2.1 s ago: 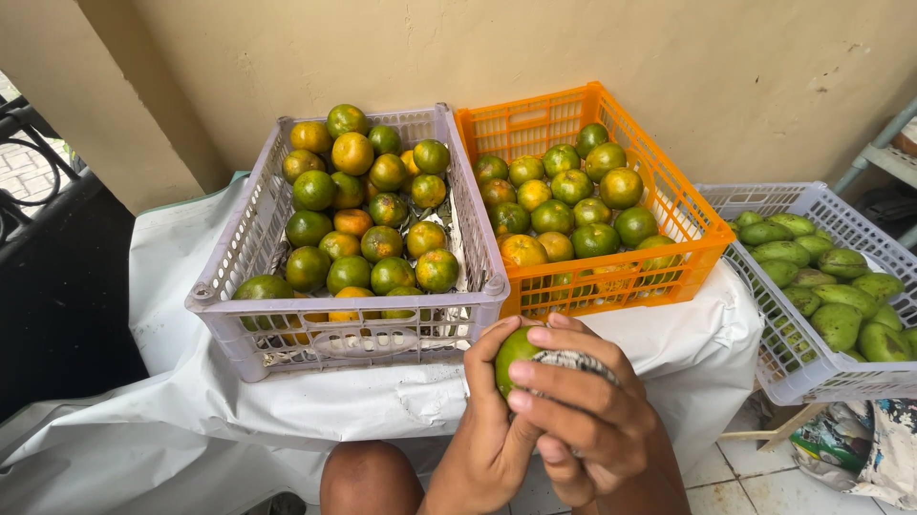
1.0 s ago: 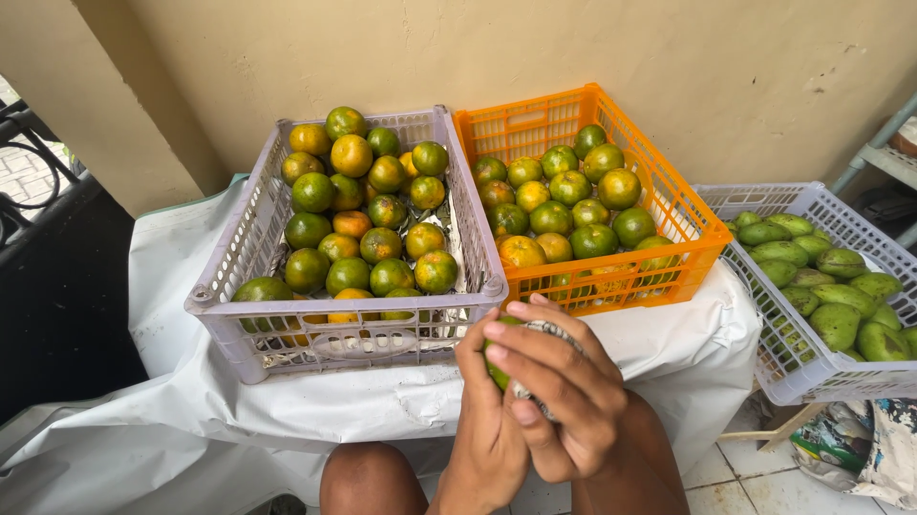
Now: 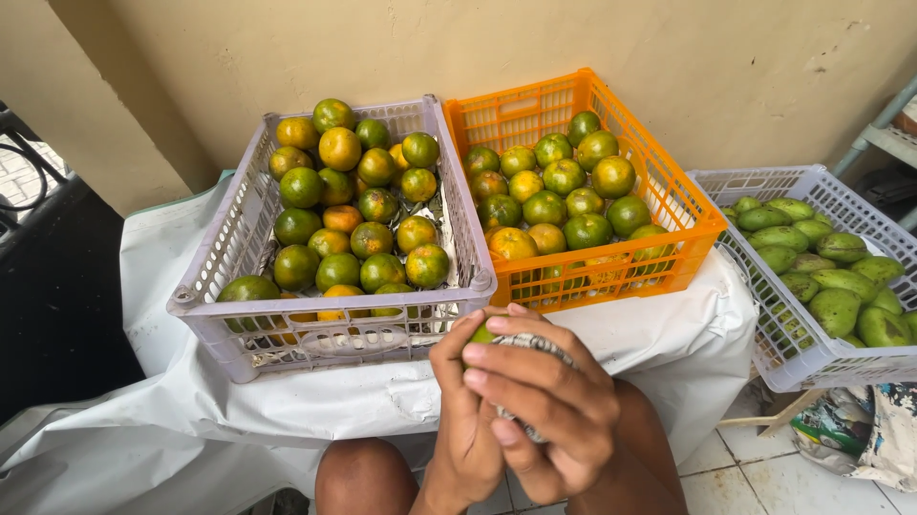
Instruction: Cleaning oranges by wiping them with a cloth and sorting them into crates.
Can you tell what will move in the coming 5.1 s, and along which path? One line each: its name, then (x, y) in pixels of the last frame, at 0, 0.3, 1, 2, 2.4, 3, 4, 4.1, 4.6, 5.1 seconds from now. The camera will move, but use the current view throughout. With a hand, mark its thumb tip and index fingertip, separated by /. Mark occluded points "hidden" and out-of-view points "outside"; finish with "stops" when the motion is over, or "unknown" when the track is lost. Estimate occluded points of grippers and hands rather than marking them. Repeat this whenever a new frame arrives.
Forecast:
green orange: (490, 340) (515, 377) (474, 330) (416, 249) (410, 170) (420, 178) (416, 198) (409, 197) (399, 192) (447, 189)
checkered cloth: (530, 358) (554, 365) (507, 340) (453, 246) (446, 168) (450, 174) (452, 206) (455, 212) (450, 225) (489, 222)
left hand: (501, 388)/(480, 317) (542, 406)/(514, 327) (485, 344)/(466, 289) (434, 273)/(387, 211) (435, 187)/(394, 121) (439, 180)/(408, 143) (407, 193)/(412, 169) (390, 190)/(389, 168) (432, 201)/(375, 160) (458, 209)/(424, 170)
right hand: (495, 424)/(469, 380) (538, 387)/(509, 338) (484, 346)/(468, 306) (449, 269)/(415, 226) (428, 163)/(399, 126) (428, 159)/(408, 136) (418, 226)/(409, 169) (412, 223)/(416, 162) (417, 214)/(411, 156) (441, 222)/(457, 148)

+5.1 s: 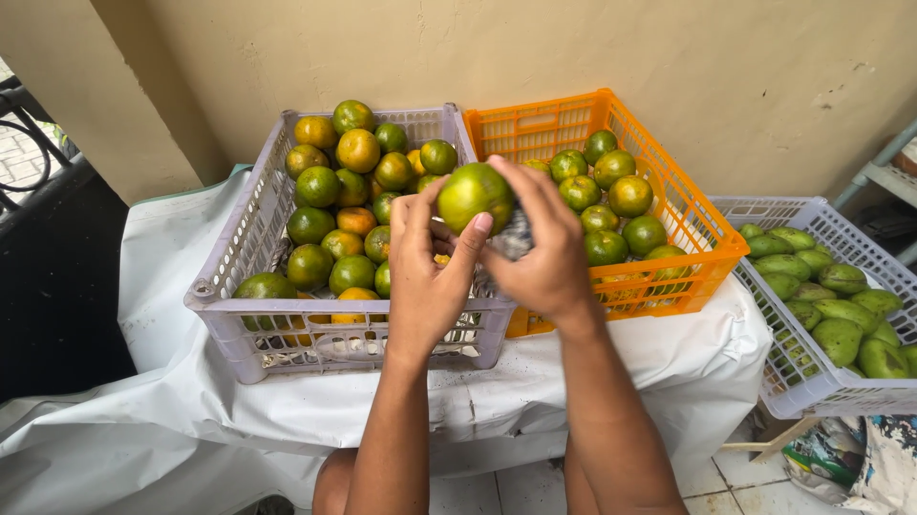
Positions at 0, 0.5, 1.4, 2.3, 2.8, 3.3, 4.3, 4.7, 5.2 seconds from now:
green orange: (476, 199) (573, 241) (573, 250) (576, 255) (576, 260) (584, 259) stops
checkered cloth: (514, 233) (613, 258) (616, 265) (616, 265) (618, 267) (612, 256) (628, 220) stops
left hand: (485, 219)/(450, 178) (491, 226)/(469, 194) (488, 226)/(471, 199) (491, 228)/(475, 203) (492, 229)/(476, 203) (492, 229)/(476, 204) (477, 225)/(468, 208) (491, 234)/(473, 226) (439, 282)/(441, 269)
right hand: (465, 231)/(489, 159) (572, 253)/(574, 214) (571, 268)/(576, 234) (573, 264)/(580, 240) (573, 246)/(584, 247) (575, 244)/(576, 229) (595, 195)/(608, 187) stops

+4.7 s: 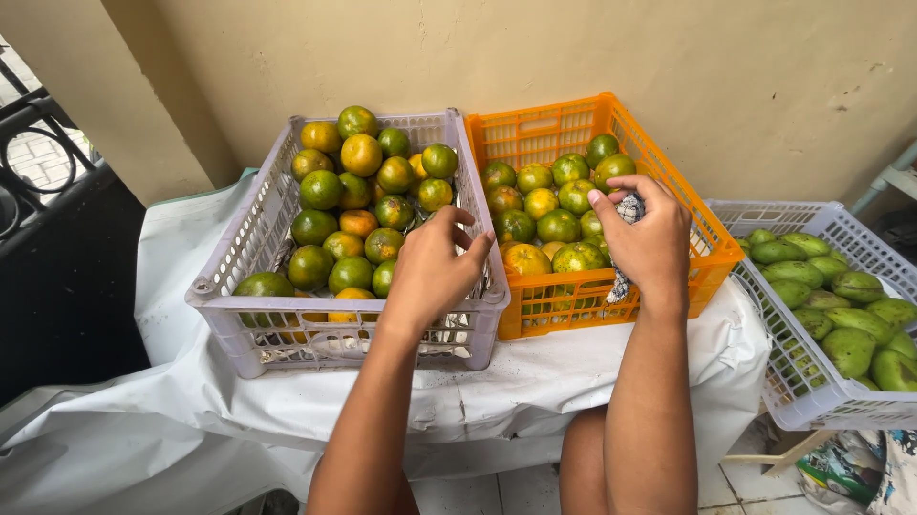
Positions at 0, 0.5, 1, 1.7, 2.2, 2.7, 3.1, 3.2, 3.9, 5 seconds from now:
checkered cloth: (628, 222) (626, 222) (630, 220) (673, 229) (491, 309) (512, 299) (507, 308) (514, 317) (562, 251) (540, 257)
green-yellow orange: hidden (447, 285) (456, 245) (437, 261) (457, 299) (484, 323) (462, 335) (465, 335) (458, 331) (473, 330)
left hand: (487, 238)/(471, 231) (443, 285)/(447, 273) (456, 251)/(472, 229) (387, 249)/(433, 220) (465, 292)/(483, 265) (538, 337)/(509, 295) (493, 339)/(493, 288) (490, 342)/(492, 285) (462, 316)/(477, 276) (493, 322)/(494, 266)
right hand: (596, 199)/(609, 190) (592, 203)/(605, 194) (597, 204)/(608, 191) (728, 208)/(746, 169) (472, 345)/(443, 241) (633, 339)/(496, 193) (523, 289)/(516, 214) (538, 287)/(543, 212) (599, 229)/(626, 206) (538, 267)/(528, 222)

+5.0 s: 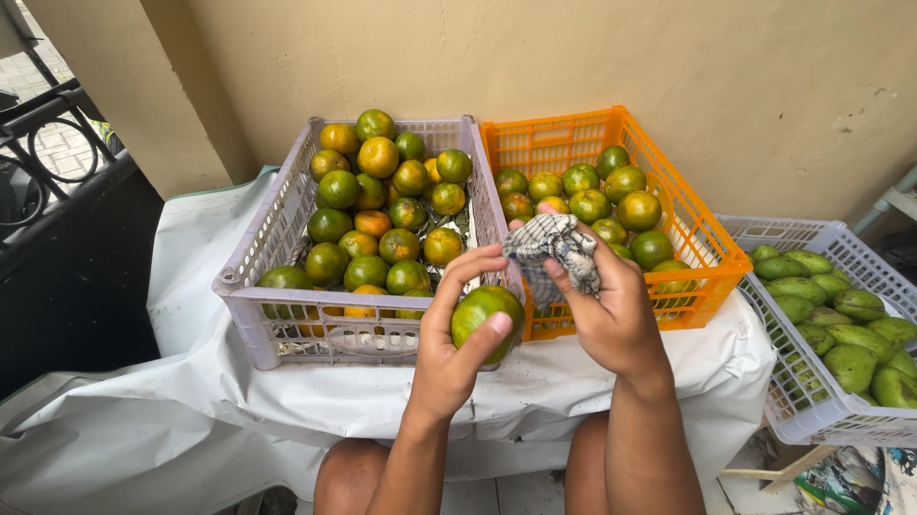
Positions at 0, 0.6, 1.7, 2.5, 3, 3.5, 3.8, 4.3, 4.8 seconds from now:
checkered cloth: (553, 253) (440, 313) (509, 271) (510, 248) (509, 260) (487, 291) (501, 263) (508, 280) (488, 296)
green-yellow orange: (487, 320) hidden (494, 300) (471, 281) (492, 296) (453, 282) (474, 287) (496, 305) (448, 285)
left hand: (507, 312)/(508, 260) (423, 297)/(449, 251) (474, 306)/(479, 264) (481, 299)/(445, 249) (517, 323)/(477, 257) (487, 316)/(432, 259) (502, 319)/(448, 259) (524, 337)/(479, 270) (475, 319)/(430, 264)
right hand: (551, 263)/(542, 220) (423, 344)/(408, 287) (517, 287)/(480, 243) (514, 276)/(492, 238) (510, 282)/(490, 225) (492, 324)/(467, 257) (501, 295)/(485, 230) (507, 297)/(482, 254) (493, 332)/(471, 263)

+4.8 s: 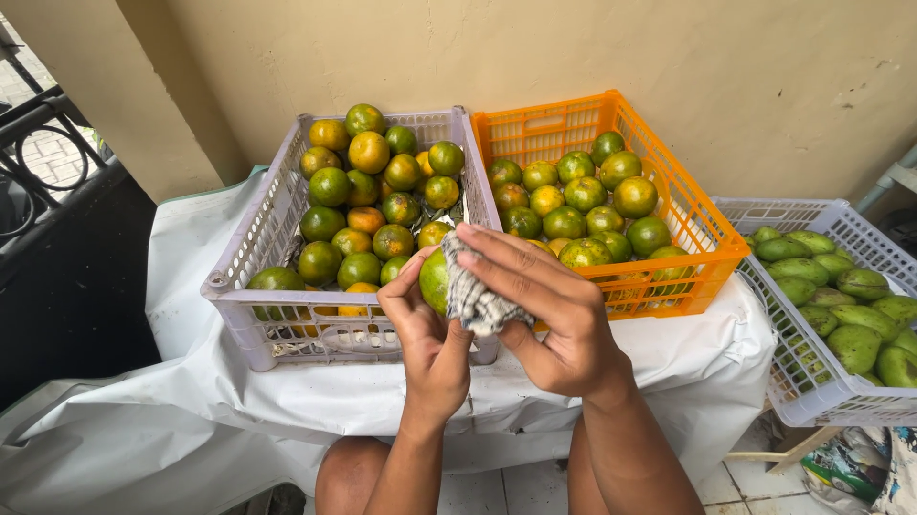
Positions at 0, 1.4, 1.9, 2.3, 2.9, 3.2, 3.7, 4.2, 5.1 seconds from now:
checkered cloth: (480, 293) (483, 290) (501, 260) (485, 294) (500, 302) (508, 265) (528, 272) (490, 277) (520, 262)
green-yellow orange: (441, 282) (438, 274) (468, 274) (450, 284) (458, 290) (474, 284) (508, 310) (442, 272) (463, 281)
left hand: (469, 316)/(422, 262) (466, 308)/(408, 258) (499, 309)/(449, 239) (488, 330)/(447, 240) (496, 349)/(434, 278) (494, 327)/(441, 256) (526, 357)/(483, 279) (464, 312)/(403, 261) (489, 325)/(425, 269)
right hand: (486, 330)/(461, 260) (495, 328)/(473, 257) (500, 296)/(495, 226) (488, 322)/(466, 266) (505, 342)/(481, 277) (513, 305)/(496, 238) (535, 299)/(513, 234) (509, 308)/(487, 244) (520, 294)/(513, 268)

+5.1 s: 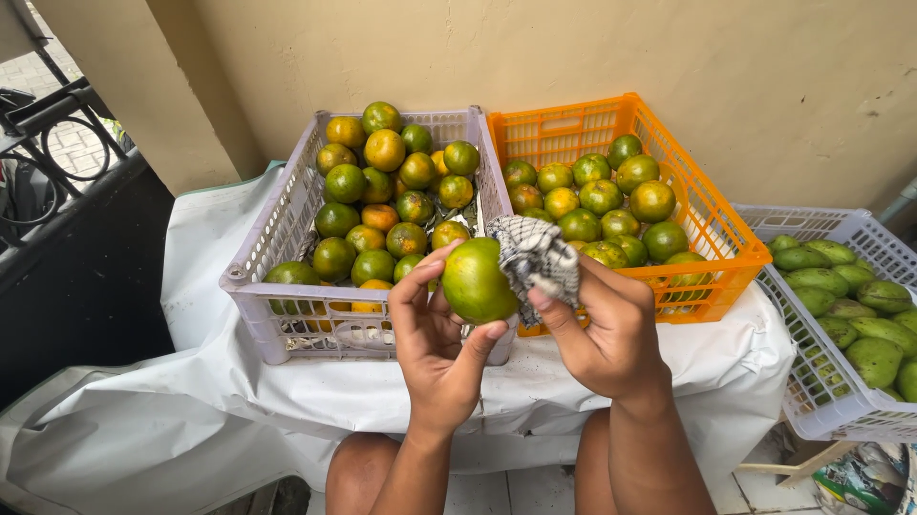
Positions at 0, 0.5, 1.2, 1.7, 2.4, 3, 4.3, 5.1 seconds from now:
checkered cloth: (537, 263) (512, 298) (501, 303) (519, 253) (534, 262) (533, 302) (504, 280) (536, 267)
green-yellow orange: (480, 280) (470, 268) (475, 259) (464, 281) (506, 314) (496, 326) (450, 288) (496, 312)
left hand: (504, 325)/(442, 267) (493, 318)/(448, 261) (486, 328)/(461, 258) (480, 318)/(421, 268) (528, 366)/(471, 282) (525, 383)/(473, 309) (472, 324)/(406, 285) (525, 370)/(453, 298)
right hand: (537, 295)/(530, 269) (517, 327)/(500, 271) (520, 326)/(490, 284) (522, 285)/(503, 273) (540, 296)/(527, 269) (536, 333)/(519, 267) (519, 318)/(501, 254) (543, 307)/(530, 281)

